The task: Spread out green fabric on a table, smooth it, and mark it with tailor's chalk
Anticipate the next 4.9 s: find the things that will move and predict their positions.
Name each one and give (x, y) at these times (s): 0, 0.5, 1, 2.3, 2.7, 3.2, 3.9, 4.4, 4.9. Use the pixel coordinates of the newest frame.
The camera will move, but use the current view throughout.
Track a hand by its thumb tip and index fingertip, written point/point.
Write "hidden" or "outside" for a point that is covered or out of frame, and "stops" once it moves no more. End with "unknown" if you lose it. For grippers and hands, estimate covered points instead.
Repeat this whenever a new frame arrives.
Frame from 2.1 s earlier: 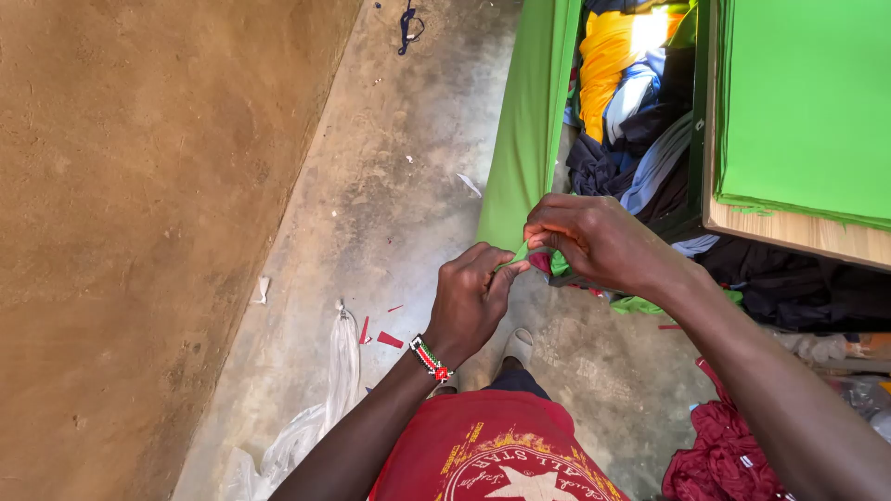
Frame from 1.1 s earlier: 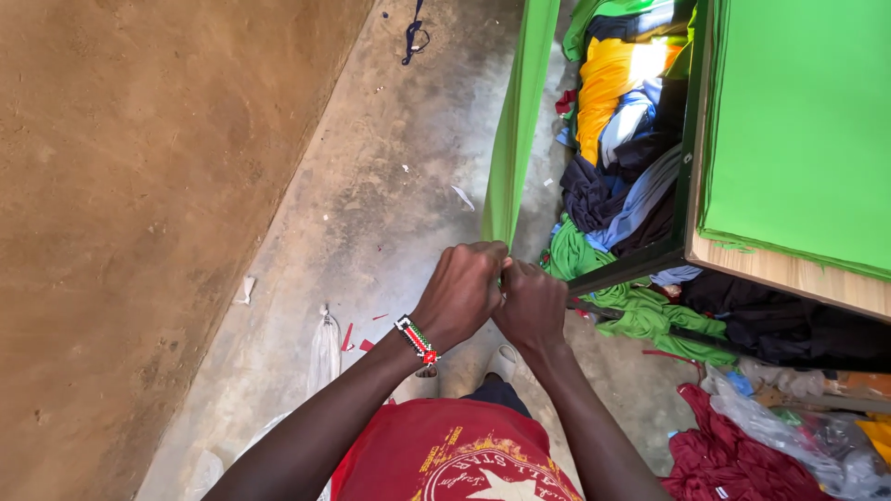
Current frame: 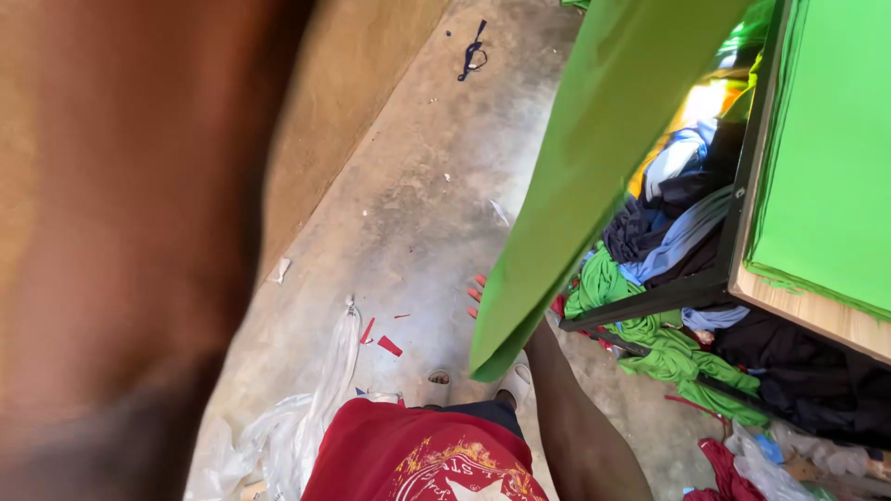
green fabric sheet: (599, 139) (444, 82) (549, 97) outside outside outside outside outside outside
right hand: (506, 274)/(489, 276) (523, 275)/(510, 281) (815, 313)/(803, 338) outside outside outside outside outside outside

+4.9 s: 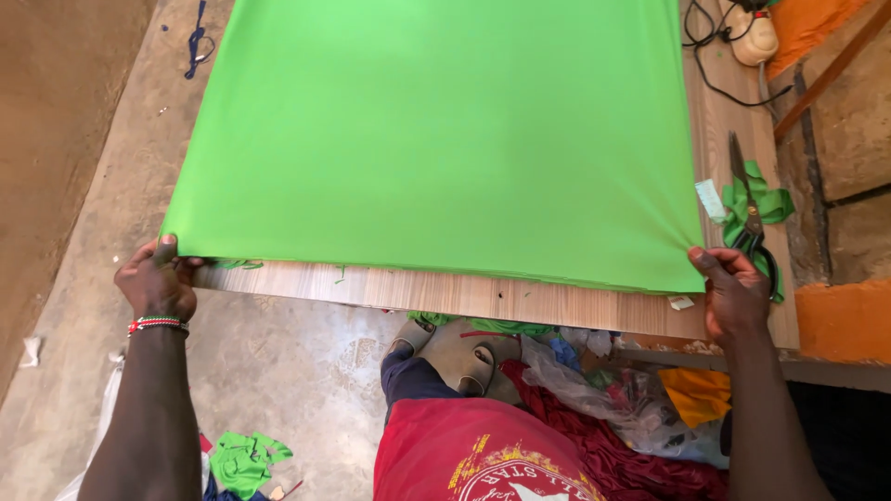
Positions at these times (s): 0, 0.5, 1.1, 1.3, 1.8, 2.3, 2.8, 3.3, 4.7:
green fabric sheet: (445, 132) (448, 132) (448, 139) (446, 139) (458, 132) (450, 109) (449, 112) (449, 118) (458, 61)
left hand: (177, 235)/(175, 237) (175, 234)/(175, 238) (174, 232)/(183, 241) (176, 233)/(184, 239) (175, 241)/(170, 235) (174, 246)/(158, 231) (171, 255)/(180, 217) (444, 171)/(407, 125) (558, 218)/(531, 154)
right hand: (696, 253)/(709, 252) (692, 254)/(703, 257) (690, 250)/(700, 257) (691, 253)/(702, 259) (691, 261)/(702, 266) (691, 253)/(664, 220) (690, 258)/(668, 224) (686, 257)/(666, 226) (626, 207)/(676, 173)

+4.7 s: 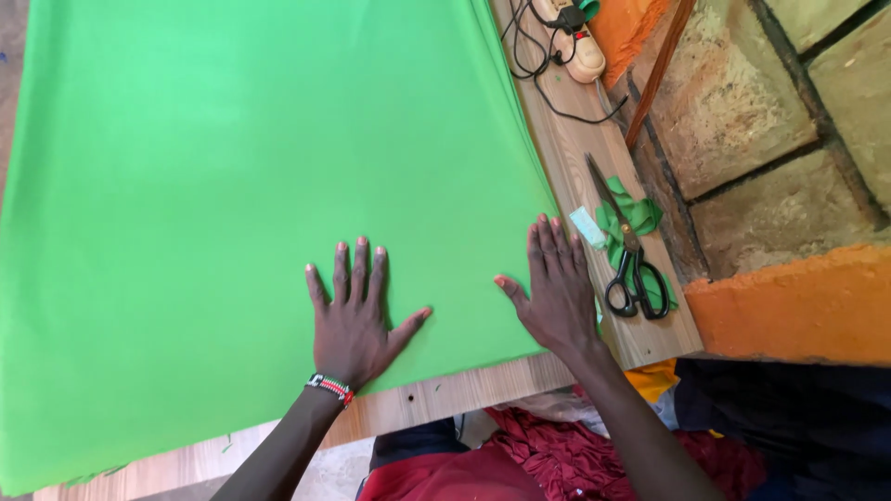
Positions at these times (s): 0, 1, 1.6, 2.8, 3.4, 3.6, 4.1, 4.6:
green fabric sheet: (265, 188) (288, 58) (301, 134) (280, 140) (305, 136) (317, 127) (377, 124) (330, 130)
left hand: (429, 312)/(382, 252) (545, 176)/(548, 170) (555, 217)/(558, 184) (544, 212)/(555, 183) (547, 212)/(558, 200) (553, 220)/(564, 204) (557, 219)/(571, 203) (545, 213)/(568, 195)
right hand: (494, 277)/(531, 229) (523, 277)/(540, 245) (504, 292)/(538, 236) (492, 93)/(503, 92) (520, 166)/(527, 164) (560, 179)/(565, 168) (510, 306)/(561, 252) (521, 305)/(566, 254)

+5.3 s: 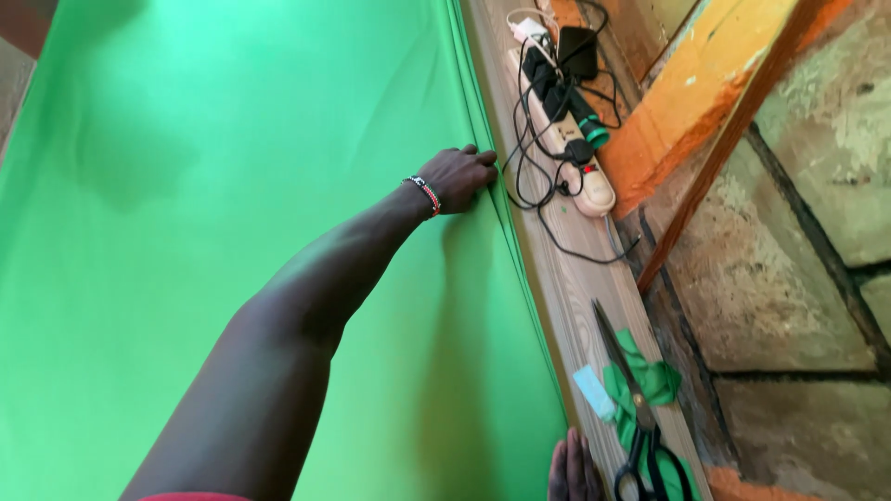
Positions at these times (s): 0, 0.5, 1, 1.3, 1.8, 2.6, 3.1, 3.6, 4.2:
green fabric sheet: (258, 209) (274, 205) (283, 204) (279, 214) (264, 234) (270, 247) (273, 243) (278, 236) (279, 227)
left hand: (471, 185)/(482, 184) (478, 149)/(489, 151) (483, 168)/(495, 170) (497, 207)/(509, 198) (548, 247)/(512, 201) (494, 246)/(480, 204) (512, 261)/(495, 226) (495, 238)/(496, 212) (517, 206)/(492, 218)

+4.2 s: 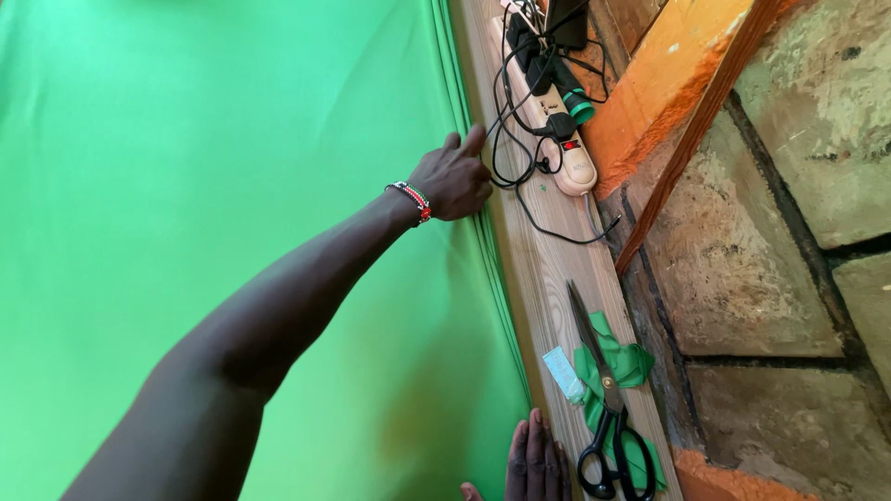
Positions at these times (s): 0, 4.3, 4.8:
green fabric sheet: (237, 202) (240, 161) (246, 151)
left hand: (493, 185)/(468, 197) (437, 142)/(459, 125) (441, 132)/(458, 128)

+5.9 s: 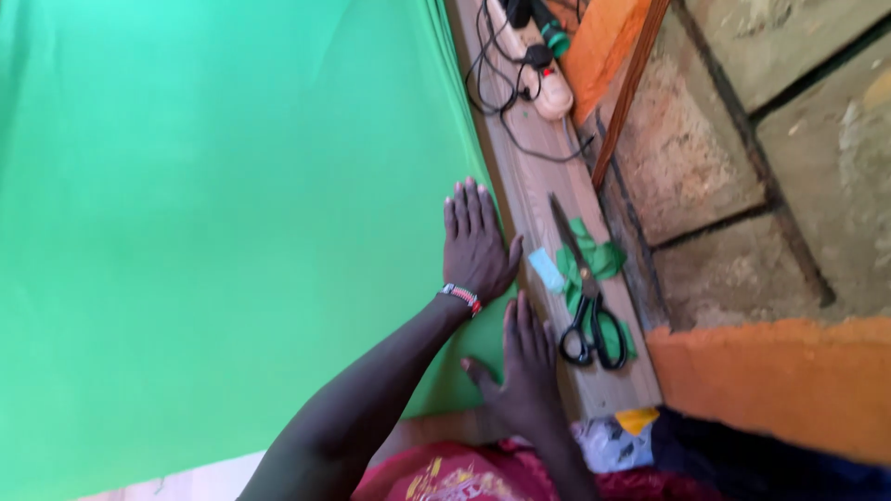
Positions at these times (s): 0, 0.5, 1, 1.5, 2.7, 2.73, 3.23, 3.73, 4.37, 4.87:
green fabric sheet: (237, 181) (234, 208) (225, 192) (230, 162) (234, 181) (229, 184) (240, 205) (225, 223) (216, 257) (229, 229)
left hand: (522, 237)/(484, 188) (515, 258)/(487, 202) (531, 267)/(496, 210) (528, 256)/(495, 199) (527, 266)/(491, 203) (528, 265)/(492, 205) (520, 267)/(495, 216) (533, 270)/(493, 211) (443, 248)/(410, 211) (193, 359)/(128, 298)
right hand: (465, 360)/(510, 302) (518, 299)/(528, 270) (474, 214)/(479, 188) (424, 155)/(446, 97) (436, 156)/(451, 107) (436, 161)/(450, 110) (461, 326)/(478, 271) (474, 355)/(526, 290) (475, 348)/(519, 288) (483, 333)/(524, 274)

